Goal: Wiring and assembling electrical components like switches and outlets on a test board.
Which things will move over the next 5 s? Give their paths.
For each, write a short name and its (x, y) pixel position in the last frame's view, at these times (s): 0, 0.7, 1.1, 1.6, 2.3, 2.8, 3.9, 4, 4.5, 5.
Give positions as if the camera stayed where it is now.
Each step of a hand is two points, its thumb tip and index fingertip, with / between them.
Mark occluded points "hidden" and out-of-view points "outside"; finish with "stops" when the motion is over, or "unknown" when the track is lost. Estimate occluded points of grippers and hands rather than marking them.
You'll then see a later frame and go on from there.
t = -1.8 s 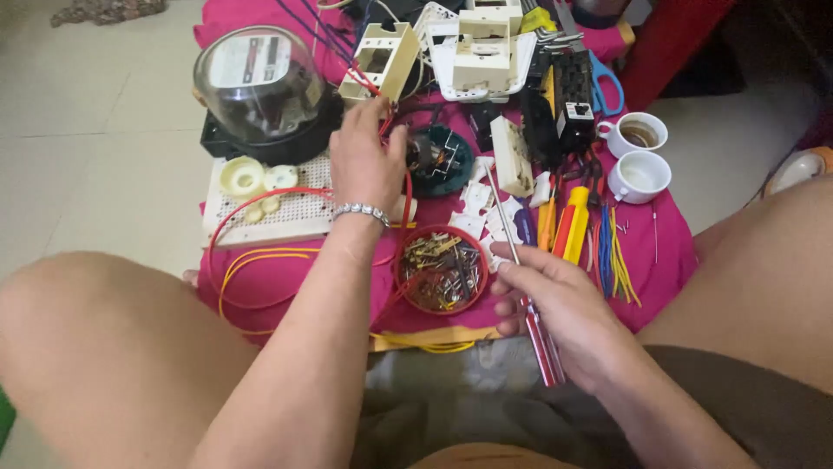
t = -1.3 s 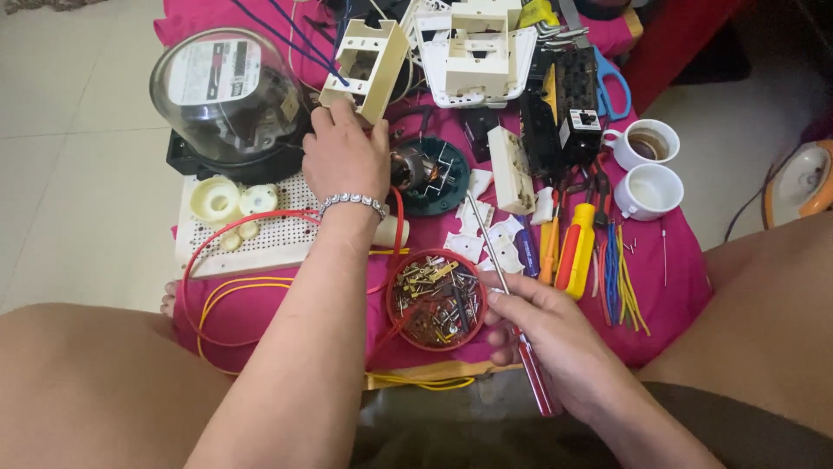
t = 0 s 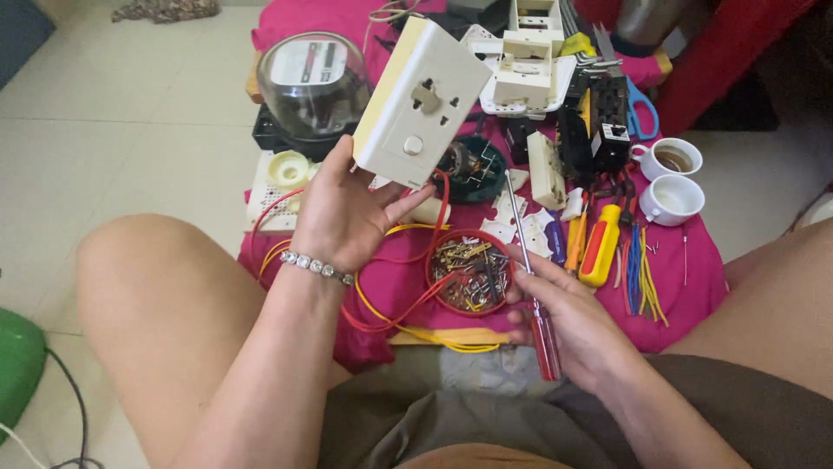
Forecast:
cream switch and outlet box with blue wires: (419, 104) (443, 137) (417, 137) (429, 152) (429, 152) (444, 150) (450, 152) (447, 156) (474, 151) (480, 157)
long red-handled screwdriver: (535, 302) (532, 229) (511, 180) stops
orange tester screwdriver: (574, 241) (574, 241) (574, 241) (554, 175) (503, 261) (516, 263) (495, 282) (494, 283) (511, 280) (508, 285)
white faceplate frame: (429, 107) (457, 147) (435, 138) (445, 147) (458, 148) (480, 158) hidden hidden hidden hidden
left hand: (346, 141)/(384, 134) (405, 146)/(378, 148) (405, 153)/(408, 154) (428, 158)/(415, 156) (462, 174)/(395, 141) (473, 187)/(404, 119) (484, 206)/(405, 135) (486, 209)/(404, 137) (488, 212)/(437, 123) (485, 217)/(447, 125)
right hand: (524, 274)/(508, 249) (528, 252)/(529, 212) (560, 220)/(558, 205) (566, 184)/(566, 125) (484, 212)/(480, 183) (501, 215)/(477, 196) (493, 220)/(488, 189) (490, 222)/(488, 189) (499, 219)/(479, 211) (495, 230)/(501, 239)

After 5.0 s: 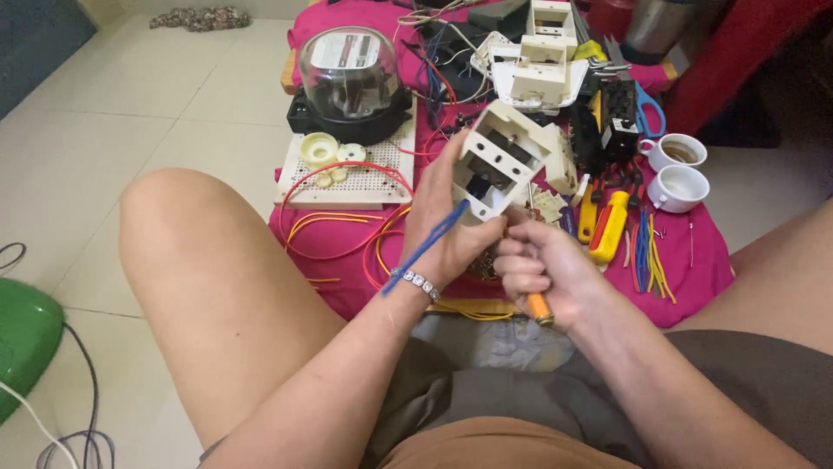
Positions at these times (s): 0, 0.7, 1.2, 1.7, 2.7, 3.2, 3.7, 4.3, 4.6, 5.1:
cream switch and outlet box with blue wires: (500, 159) (479, 160) (470, 164) (467, 165) (451, 150) (438, 133) (441, 126) (451, 145) (427, 152) (442, 150)
long red-handled screwdriver: (530, 182) (530, 182) (530, 182) (530, 182) (530, 182) (530, 182) (530, 182) (530, 182) (530, 220) (555, 222)
orange tester screwdriver: (530, 287) (537, 269) (547, 270) (551, 272) (580, 247) (579, 159) (587, 236) (573, 230) (585, 244) (585, 244)
white faceplate frame: hidden (518, 165) (510, 168) (509, 165) (533, 169) (477, 90) stops
left hand: (503, 219)/(467, 126) (502, 205)/(442, 128) (495, 196)/(435, 141) (495, 192)/(437, 143) (463, 169)/(413, 148) (420, 153)/(441, 147) (388, 134)/(444, 145) (393, 138)/(435, 159) (411, 147)/(404, 171) (376, 144)/(426, 159)
right hand: (511, 233)/(517, 243) (517, 228)/(510, 199) (522, 228)/(507, 201) (524, 226)/(504, 196) (551, 195)/(552, 200) (567, 106)/(558, 107) (575, 220)/(588, 197) (582, 222)/(590, 191) (543, 234)/(551, 233) (561, 234)/(559, 232)

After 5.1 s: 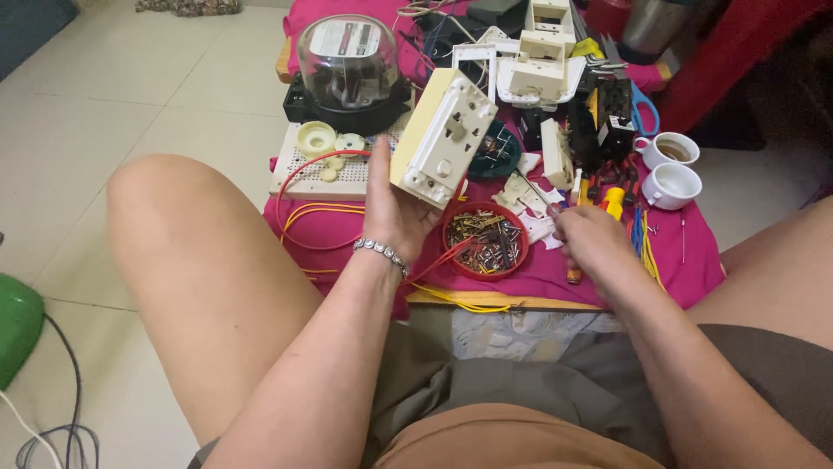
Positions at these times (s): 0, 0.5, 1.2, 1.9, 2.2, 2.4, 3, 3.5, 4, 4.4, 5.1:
cream switch and outlet box with blue wires: (442, 137) (446, 145) (465, 146) (477, 156) stops
long red-handled screwdriver: (554, 212) (579, 225) (576, 283) (575, 302) (582, 300) (583, 299) (585, 303) (582, 302) (584, 300) stops
left hand: (376, 128)/(426, 147) (388, 130)/(425, 155) (416, 144)/(439, 156) (448, 154)/(458, 165) (451, 159)/(453, 165) stops
right hand: (558, 226)/(556, 224) (581, 236)/(571, 218) (560, 288)/(539, 269) (560, 306)/(544, 290) (567, 300)/(548, 285) (566, 300)/(547, 285) (576, 294)/(553, 291) (576, 294)/(553, 288) (576, 294)/(559, 294) (579, 293)/(551, 292) (566, 287)/(525, 277)

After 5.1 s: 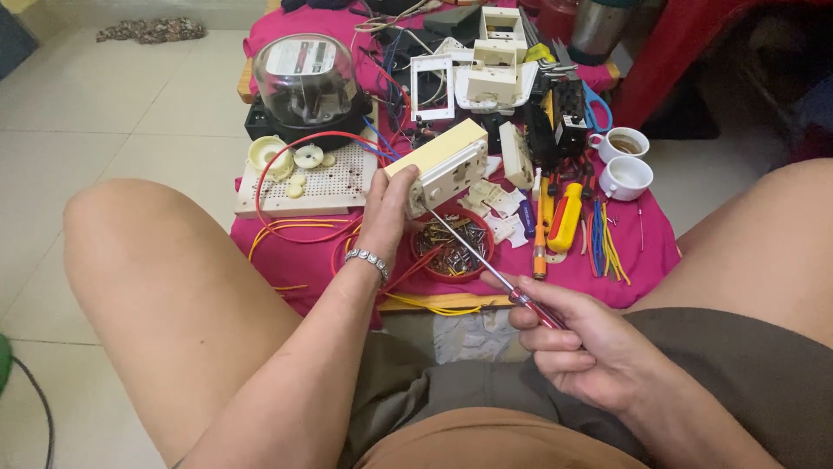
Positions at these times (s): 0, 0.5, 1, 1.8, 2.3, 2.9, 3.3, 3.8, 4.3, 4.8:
right hand: (529, 284)/(492, 277) (514, 300)/(497, 283) (529, 289)/(510, 302) (524, 302)/(509, 276) (520, 304)/(508, 287) (524, 300)/(515, 276) (529, 303)/(522, 270) (537, 286)/(510, 298) (528, 297)/(502, 306) (530, 300)/(516, 280)

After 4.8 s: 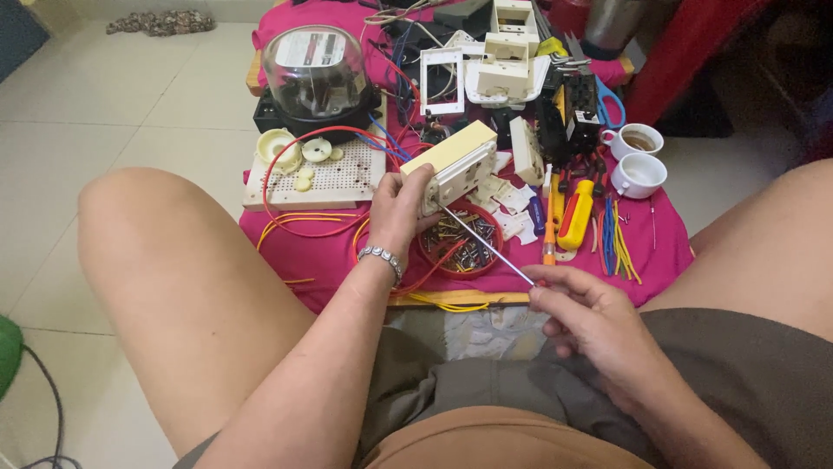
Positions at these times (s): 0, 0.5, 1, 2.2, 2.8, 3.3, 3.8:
cream switch and outlet box with blue wires: (449, 164) (452, 168) (453, 167) (475, 167) (484, 174) (490, 177) (473, 175)
long red-handled screwdriver: (535, 285) (536, 289) (528, 302) (526, 324) (532, 342) stops
left hand: (425, 168)/(422, 183) (426, 168)/(423, 184) (427, 169)/(425, 184) (442, 174)/(428, 195) (462, 180)/(445, 191) (469, 184)/(450, 194) (448, 172)/(437, 193)
right hand: (540, 296)/(525, 276) (533, 301)/(520, 278) (542, 285)/(506, 297) (503, 285)/(494, 296) (495, 274)/(481, 288) (495, 276)/(483, 285) (496, 281)/(486, 278)

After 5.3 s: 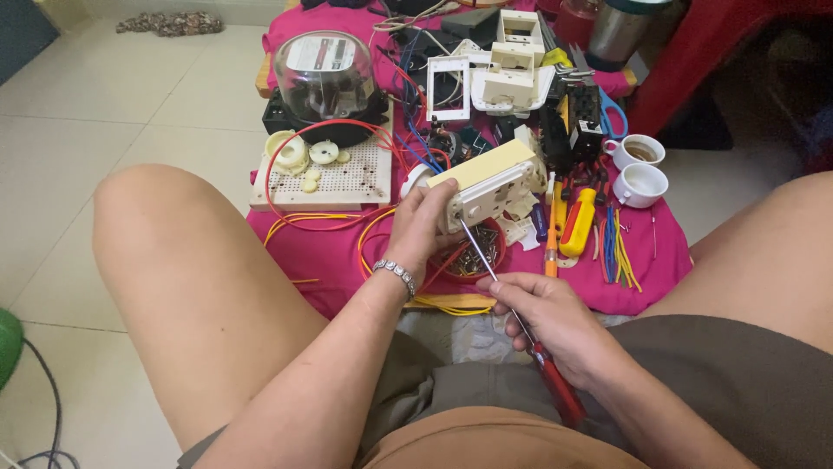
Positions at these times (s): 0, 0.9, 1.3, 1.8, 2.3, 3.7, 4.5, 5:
cream switch and outlet box with blue wires: (482, 182) (480, 182) (481, 183) (490, 185) (497, 186) (505, 190) stops
long red-handled screwdriver: (532, 341) (531, 341) (532, 342) (530, 349) (533, 355) (540, 363) stops
left hand: (449, 184)/(452, 198) (447, 183)/(452, 194) (447, 184)/(454, 193) (467, 188)/(451, 206) (469, 188)/(455, 205) (475, 195)/(458, 212) stops
right hand: (497, 288)/(480, 289) (494, 288)/(481, 292) (495, 287)/(481, 293) (493, 292)/(489, 290) (492, 269)/(481, 285) (479, 258)/(479, 258) (482, 242)/(480, 250) (478, 237)/(477, 245)

